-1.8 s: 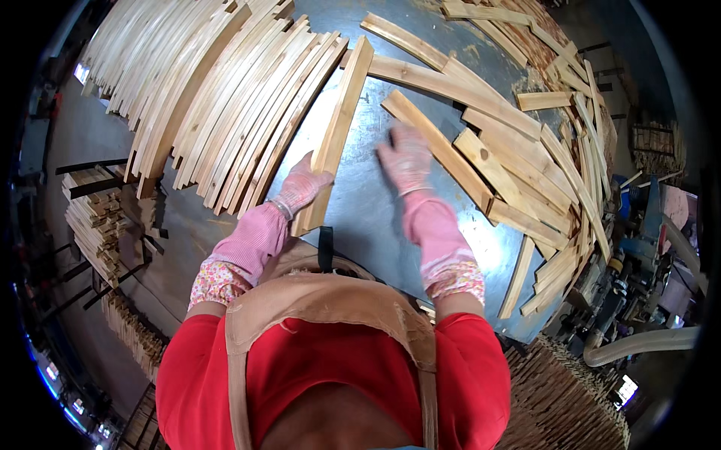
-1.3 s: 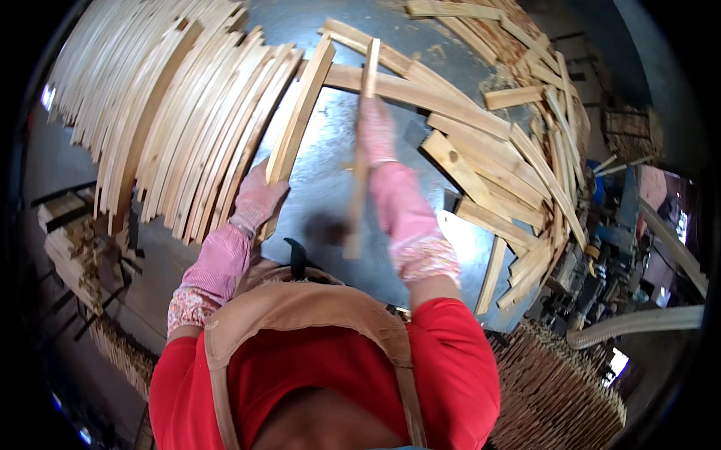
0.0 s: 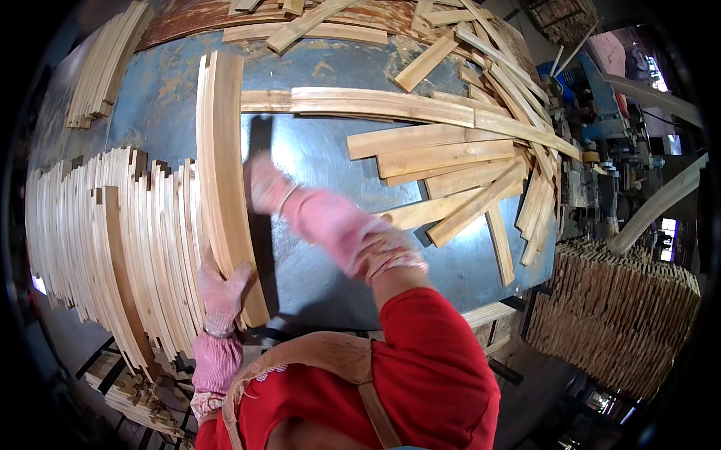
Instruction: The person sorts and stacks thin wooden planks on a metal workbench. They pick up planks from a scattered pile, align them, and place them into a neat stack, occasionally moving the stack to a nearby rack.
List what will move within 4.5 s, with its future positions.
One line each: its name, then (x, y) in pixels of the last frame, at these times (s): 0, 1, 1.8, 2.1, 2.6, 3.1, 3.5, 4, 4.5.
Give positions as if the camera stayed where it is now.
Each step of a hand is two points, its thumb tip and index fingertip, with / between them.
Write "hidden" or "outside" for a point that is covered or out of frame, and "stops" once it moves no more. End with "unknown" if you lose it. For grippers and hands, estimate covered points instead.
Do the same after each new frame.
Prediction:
bundle of wooden planks: (226, 180) (241, 164) (250, 190) (184, 69) (119, 69) hidden hidden hidden hidden
long wooden plank: (327, 103) (327, 103) (327, 103) (327, 103) (327, 103) (307, 93) (308, 90) (310, 85) (312, 78)
flat wooden plank: hidden (343, 272) (304, 265) (267, 249) (264, 247) (302, 261) (290, 259) (230, 230) (241, 252)
pale wooden plank: hidden hidden hidden hidden hidden (243, 186) (269, 210) (220, 230) hidden
left hand: (242, 264)/(225, 240) (239, 199)/(241, 187) (263, 244)/(246, 210) (175, 91)/(185, 77) (119, 92)/(110, 93) (253, 172)/(252, 163) (265, 278)/(257, 265) (233, 293)/(212, 278) (293, 275)/(281, 254)
right hand: (243, 182)/(248, 176) (367, 131)/(363, 121) (302, 237)/(303, 211) (303, 251)/(301, 229) (314, 235)/(315, 222) (309, 99)/(313, 106) (345, 273)/(343, 242) (245, 280)/(248, 257) (382, 220)/(404, 190)

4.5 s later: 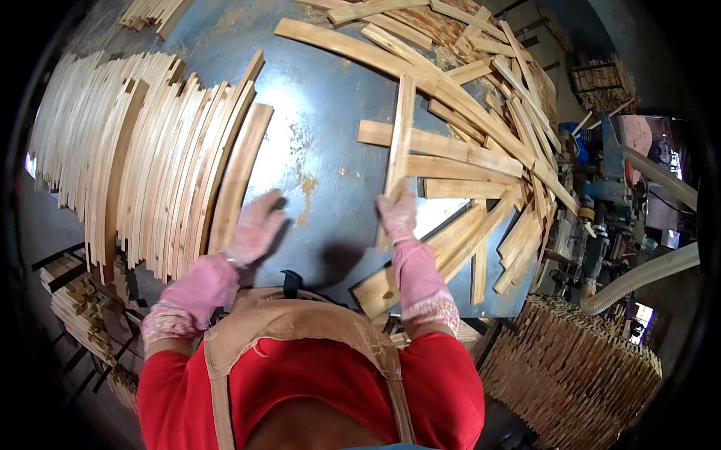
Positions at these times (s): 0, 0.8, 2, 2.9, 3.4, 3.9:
long wooden plank: (358, 51) (325, 30) hidden hidden hidden hidden
small bunch of wooden planks: (398, 155) (277, 141) (280, 171) (246, 21) outside outside
left hand: (280, 215)/(276, 194) (248, 211)/(237, 200) (258, 207)/(273, 215) (229, 55)/(216, 58) (186, 25)/(181, 16) (269, 135)/(273, 113)
right hand: (376, 199)/(404, 180) (374, 73)/(378, 62) (396, 165)/(394, 142) (346, 159)/(380, 143) (343, 169)/(379, 149) (347, 228)/(381, 212)

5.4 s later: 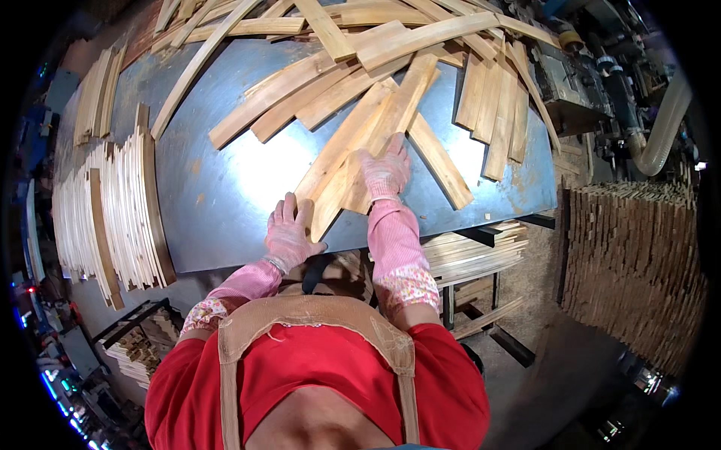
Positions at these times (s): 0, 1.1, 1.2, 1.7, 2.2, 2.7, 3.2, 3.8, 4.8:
narrow wooden planks: (394, 126) (243, 164) (237, 161) (202, 171) (180, 199) (180, 199) hidden hidden hidden
wide knotted wooden plank: (344, 142) (191, 157) (189, 157) (132, 172) (155, 144) (188, 177) (161, 191) stops
long pale wooden plank: (201, 62) (201, 62) (201, 62) (201, 62) (201, 62) (195, 54) (240, 143) (466, 243) hidden
bunch of pale wooden planks: hidden (364, 75) (364, 75) (364, 75) (364, 75) (364, 75) (364, 75) (364, 75) (308, 98)
left hand: (320, 247)/(304, 201) (203, 223)/(224, 211) (202, 223)/(222, 211) (151, 230)/(164, 218) (175, 255)/(170, 238) (197, 286)/(178, 271) (176, 253)/(150, 231) (348, 282)/(358, 244) (350, 153)/(315, 135)
right hand: (371, 153)/(406, 139) (246, 176)/(244, 178) (241, 173)/(241, 172) (210, 197)/(223, 173) (199, 197)/(207, 191) (195, 60)/(212, 51) (275, 144)/(273, 131) (421, 248)/(420, 236) (422, 291)/(425, 293)

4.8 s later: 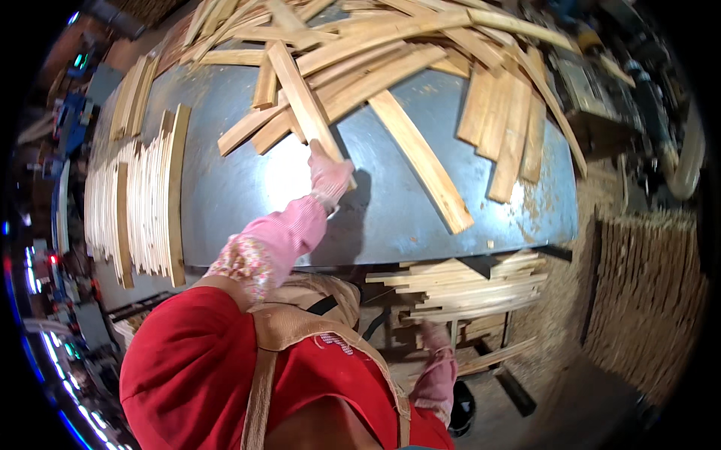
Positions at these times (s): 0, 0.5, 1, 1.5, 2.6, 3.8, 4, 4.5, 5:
bunch of pale wooden planks: (308, 109) (190, 177) (193, 195) (201, 173) (207, 145) (200, 151) (201, 153) (178, 163) (161, 132)
tan wooden plank: hidden (329, 66) (252, 96) hidden hidden hidden hidden hidden hidden
flat wooden plank: hidden (238, 115) (238, 115) (238, 115) (286, 98) (230, 141) (212, 150) hidden hidden
tan wooden plank: hidden hidden hidden hidden hidden (247, 115) (247, 115) (249, 113) (217, 149)
left hand: (348, 166)/(316, 146) (193, 232)/(218, 216) (201, 242)/(209, 238) (215, 238)/(208, 225) (223, 218)/(209, 201) (223, 214)/(206, 199) (218, 216)/(199, 203) (178, 208)/(189, 194) (168, 173)/(170, 161)
right hand: (421, 320)/(425, 323) (320, 117)/(309, 90) (216, 83)/(242, 78) (204, 130)/(230, 130) (280, 113)/(284, 94) (242, 216)/(257, 205) (223, 241)/(232, 211) (234, 130)/(243, 129) (194, 172)/(206, 160)

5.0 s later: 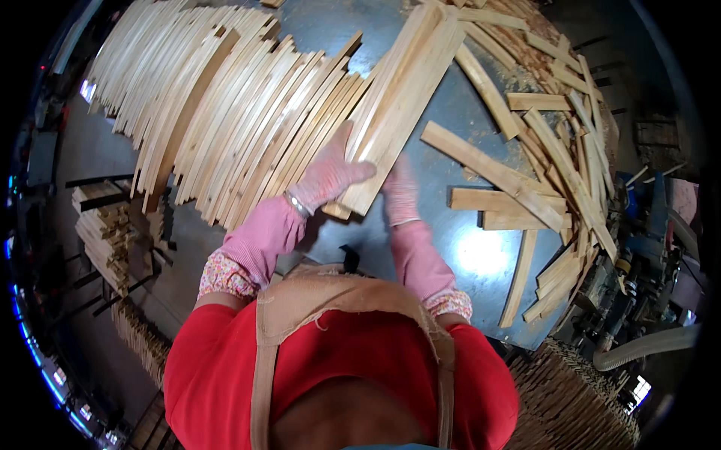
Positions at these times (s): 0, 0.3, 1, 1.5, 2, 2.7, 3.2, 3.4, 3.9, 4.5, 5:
bunch of pale wooden planks: (397, 107) (413, 128) (396, 92) outside outside outside outside stops
tan wooden plank: (398, 150) (358, 146) (358, 146) (358, 146) (358, 146) (358, 146) (358, 146) (358, 146) (360, 142) hidden hidden
pair of wooden planks: hidden hidden (439, 96) (412, 97) (410, 96) (409, 94) (409, 100) (401, 89) (394, 35) (468, 112) (479, 121)
reddish wooden plank: hidden hidden hidden hidden hidden hidden hidden hidden hidden (408, 72) (431, 54)
yellowish wooden plank: (482, 81) (482, 81) (482, 81) (482, 81) (482, 81) (482, 81) (482, 81) (482, 81) (482, 81) (482, 81) (441, 52)
left hand: (375, 172)/(351, 128) (395, 206)/(367, 160) (374, 168)/(364, 131) outside outside outside outside outside (366, 185)/(368, 170) (419, 50)/(412, 28) (445, 35)/(426, 16)
right hand: (371, 166)/(378, 151) (401, 161)/(427, 153) (405, 163)/(417, 143) (394, 159)/(423, 136) (390, 154)/(421, 135) (391, 161)/(421, 134) (389, 162)/(418, 134) (390, 153)/(416, 123) (398, 87)/(415, 61) (453, 176)/(479, 155) (462, 171)/(478, 153)

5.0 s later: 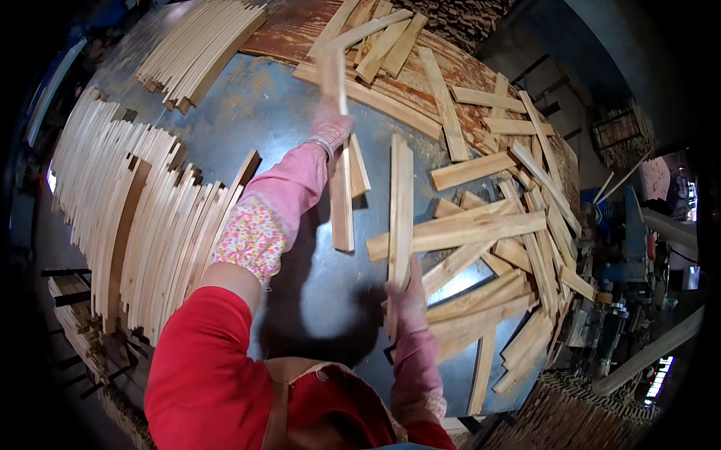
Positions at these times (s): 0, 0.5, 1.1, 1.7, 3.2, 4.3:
pair of wooden planks: (400, 219) (306, 279) hidden hidden hidden hidden
reddish wooden plank: (337, 152) (284, 290) hidden hidden hidden hidden
light wooden plank: (456, 263) (456, 263) (433, 264) (450, 283) (354, 270) hidden
long wooden plank: (475, 232) (475, 232) (475, 232) (440, 238) (268, 318) hidden
large stack of aligned planks: (180, 247) (180, 247) (180, 247) (180, 247) (180, 247) (264, 288)
left hand: (348, 126)/(329, 104) (277, 312)/(271, 296) (323, 313)/(321, 285) (393, 274)/(393, 274) (244, 372)/(229, 353) (187, 281)/(178, 264)
right hand: (384, 284)/(403, 255) (275, 320)/(293, 301) (432, 266)/(455, 271) (454, 310)/(445, 297) (325, 291)/(341, 264) (326, 242)/(358, 228)

